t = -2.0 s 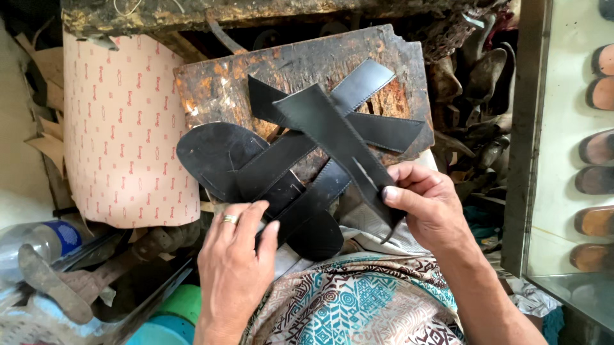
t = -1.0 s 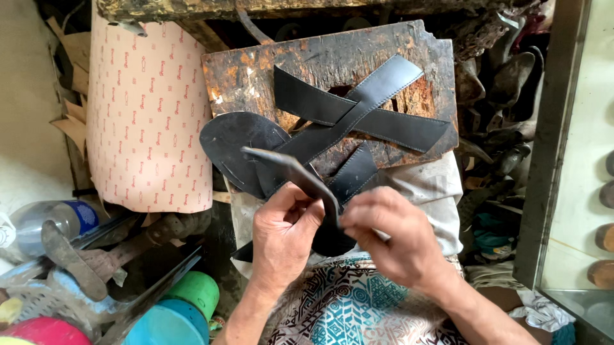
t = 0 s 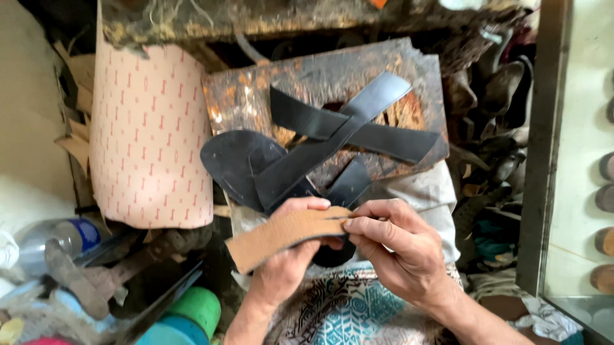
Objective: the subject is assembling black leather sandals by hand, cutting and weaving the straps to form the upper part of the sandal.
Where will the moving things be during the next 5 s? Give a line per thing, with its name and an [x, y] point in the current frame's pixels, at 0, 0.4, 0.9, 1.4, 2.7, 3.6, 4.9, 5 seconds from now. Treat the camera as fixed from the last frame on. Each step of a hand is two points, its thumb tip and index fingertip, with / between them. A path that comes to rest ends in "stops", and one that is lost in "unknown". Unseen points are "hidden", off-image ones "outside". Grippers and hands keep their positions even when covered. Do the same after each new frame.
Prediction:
black leather strap with slit and tan backing: [299, 228] [300, 214] [315, 214] [295, 203] [274, 185] [288, 197] [281, 201] [280, 202]
blue-handled scissors: hidden outside outside outside outside [393, 122] [411, 211] [393, 219]
left hand: [326, 231]/[326, 210] [321, 219]/[316, 199] [316, 221]/[318, 200] [292, 202]/[302, 194] [267, 190]/[275, 178] [272, 204]/[287, 187] [270, 201]/[290, 215] [269, 200]/[297, 218]
right hand: [357, 232]/[350, 222] [337, 228]/[334, 217] [323, 151]/[320, 133] outside outside [409, 161]/[427, 140] [406, 270]/[407, 196] [394, 293]/[396, 207]

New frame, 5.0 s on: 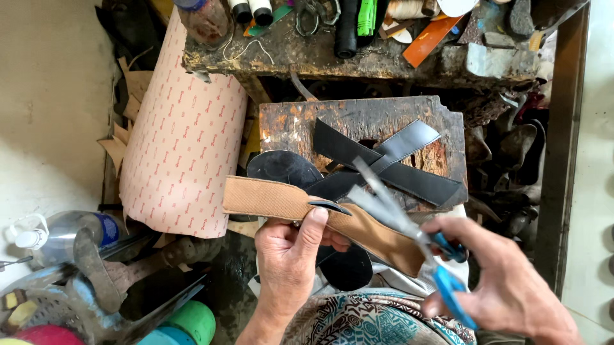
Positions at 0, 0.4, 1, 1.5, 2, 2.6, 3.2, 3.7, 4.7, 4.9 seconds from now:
black leather strap with slit and tan backing: [329, 213] [333, 217] [341, 221] [341, 224] [348, 227] [344, 225] [348, 230] [348, 232] [357, 240] [356, 239]
blue-handled scissors: [422, 241] [400, 245] [402, 245] [405, 250] [422, 245] [398, 248] [397, 249] [397, 250] [392, 255] [393, 252]
left hand: [321, 209]/[340, 228] [334, 221]/[348, 221] [341, 221]/[353, 217] [347, 224]/[356, 233] [344, 225]/[355, 224] [347, 228]/[360, 233] [357, 238]/[366, 258] [357, 237]/[362, 262] [368, 249]/[366, 268] [364, 246]/[364, 259]
right hand: [417, 310]/[422, 234] [401, 312]/[410, 237] [401, 300]/[414, 234] [415, 285]/[417, 239] [423, 306]/[427, 230] [397, 309]/[406, 235] [395, 312]/[403, 239] [398, 309]/[408, 241] [392, 309]/[398, 242] [392, 310]/[400, 240]

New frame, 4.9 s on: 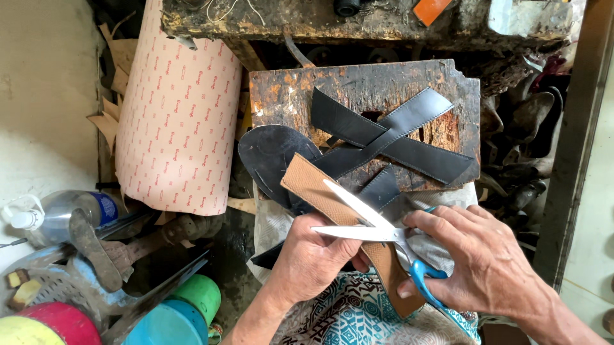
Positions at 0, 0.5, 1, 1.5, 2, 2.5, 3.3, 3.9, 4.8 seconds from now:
black leather strap with slit and tan backing: [358, 224] [358, 225] [359, 235] [363, 237] [361, 236] [353, 221] [350, 229] stops
blue-handled scissors: [398, 236] [394, 235] [394, 237] [393, 236] [399, 236] [427, 198] [395, 213] stops
left hand: [367, 232]/[366, 245] [368, 233]/[373, 246] [366, 236]/[368, 248] [371, 235]/[370, 252] [369, 236]/[364, 259] [351, 221]/[367, 212] [338, 203]/[349, 208] [331, 202]/[346, 215] [331, 200]/[347, 216]
right hand: [396, 296]/[407, 222] [390, 290]/[404, 223] [398, 278]/[404, 229] [388, 295]/[401, 222] [399, 283]/[409, 230] [411, 253]/[411, 202] [385, 263]/[385, 218] stops

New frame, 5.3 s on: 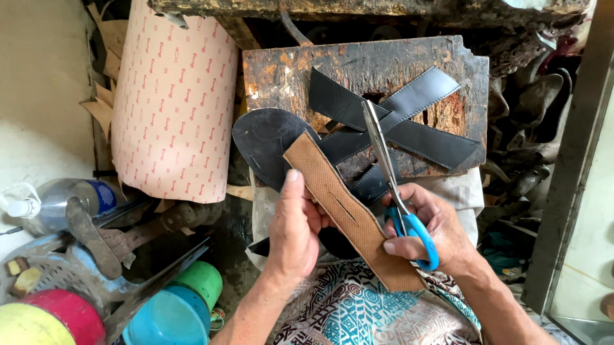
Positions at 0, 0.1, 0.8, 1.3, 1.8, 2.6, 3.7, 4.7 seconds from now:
black leather strap with slit and tan backing: [348, 215] [346, 213] [288, 198] [213, 156] outside hidden hidden outside
blue-handled scissors: [397, 197] [395, 197] [465, 145] [461, 139] [467, 135] [474, 131] [471, 136] [458, 141]
plain black leather strap: [369, 184] [369, 184] [369, 184] [369, 184] [369, 184] [369, 184] [369, 184] [340, 209]
left hand: [293, 174]/[336, 181] [293, 173]/[336, 181] [261, 170]/[295, 165] [197, 143]/[194, 115] outside outside [256, 174]/[264, 174] [303, 225]/[300, 227]
right hand: [385, 248]/[385, 205] [384, 249]/[384, 206] [438, 173]/[453, 139] [439, 168]/[450, 143] [450, 160]/[456, 141] [459, 153]/[459, 135] [459, 156]/[457, 139] [437, 162]/[454, 140]

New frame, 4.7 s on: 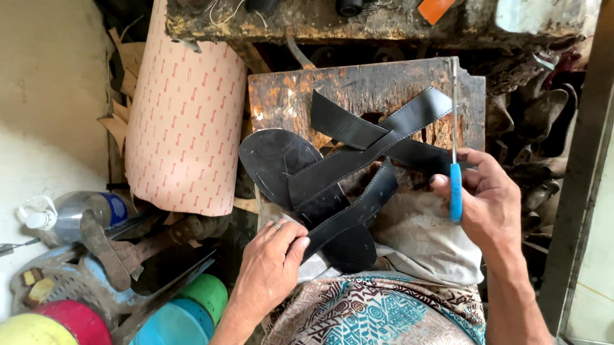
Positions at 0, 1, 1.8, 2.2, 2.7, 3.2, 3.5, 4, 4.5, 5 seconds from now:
blue-handled scissors: [455, 158] [462, 149] [458, 146] stops
black leather strap with slit: [374, 150] [380, 145] [358, 140] [355, 141] [369, 122] [352, 118] [339, 127] [340, 131] [334, 130] [324, 122]
plain black leather strap: [393, 147] [395, 146] [384, 146] [383, 147] [397, 150] [390, 148] [386, 148] [382, 145] stops
plain black leather strap: [336, 225] [361, 227] stops
left hand: [304, 239]/[301, 242] [366, 171]/[354, 150] [344, 165]/[327, 154] [338, 169]/[321, 155] [386, 136]/[362, 114] [370, 115]/[344, 104] [364, 113]/[329, 106] [342, 159]/[332, 123] [328, 154]/[309, 119] [332, 141]/[294, 121]
right hand: [435, 179]/[451, 158] [438, 170]/[461, 145] stops

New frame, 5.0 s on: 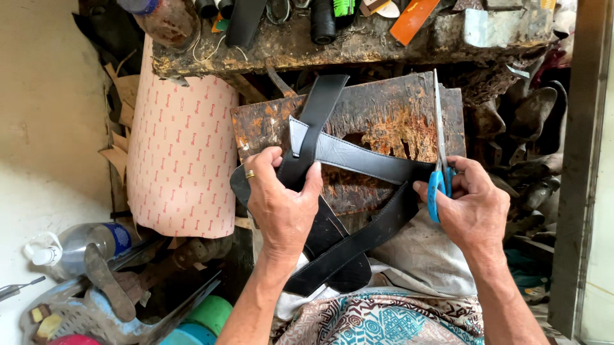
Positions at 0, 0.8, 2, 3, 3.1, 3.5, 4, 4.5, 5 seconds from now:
blue-handled scissors: [440, 161] [441, 159] [489, 91] [488, 3] stops
black leather strap with slit: [308, 149] [246, 162] [272, 157] [267, 164] [269, 163] [269, 173] [304, 173] [316, 168] [414, 140]
plain black leather strap: [368, 162] [364, 165] [371, 162] [354, 156] [356, 159] [389, 142] [407, 138] [416, 144] [378, 122]
left hand: [316, 168]/[277, 152] [261, 188]/[227, 168] [277, 191]/[258, 182] [266, 184]/[260, 182] [268, 184]/[259, 177] [267, 190]/[263, 191] [300, 192]/[292, 189] [309, 184]/[302, 187] [304, 71]/[303, 78]
right hand: [419, 187]/[445, 162] [418, 186]/[446, 163] [470, 112]/[493, 80] [347, 171]/[351, 138] [343, 180]/[347, 140] [384, 156]/[383, 139] [399, 139]/[412, 124] [408, 143]/[421, 131] [435, 124]/[429, 128]

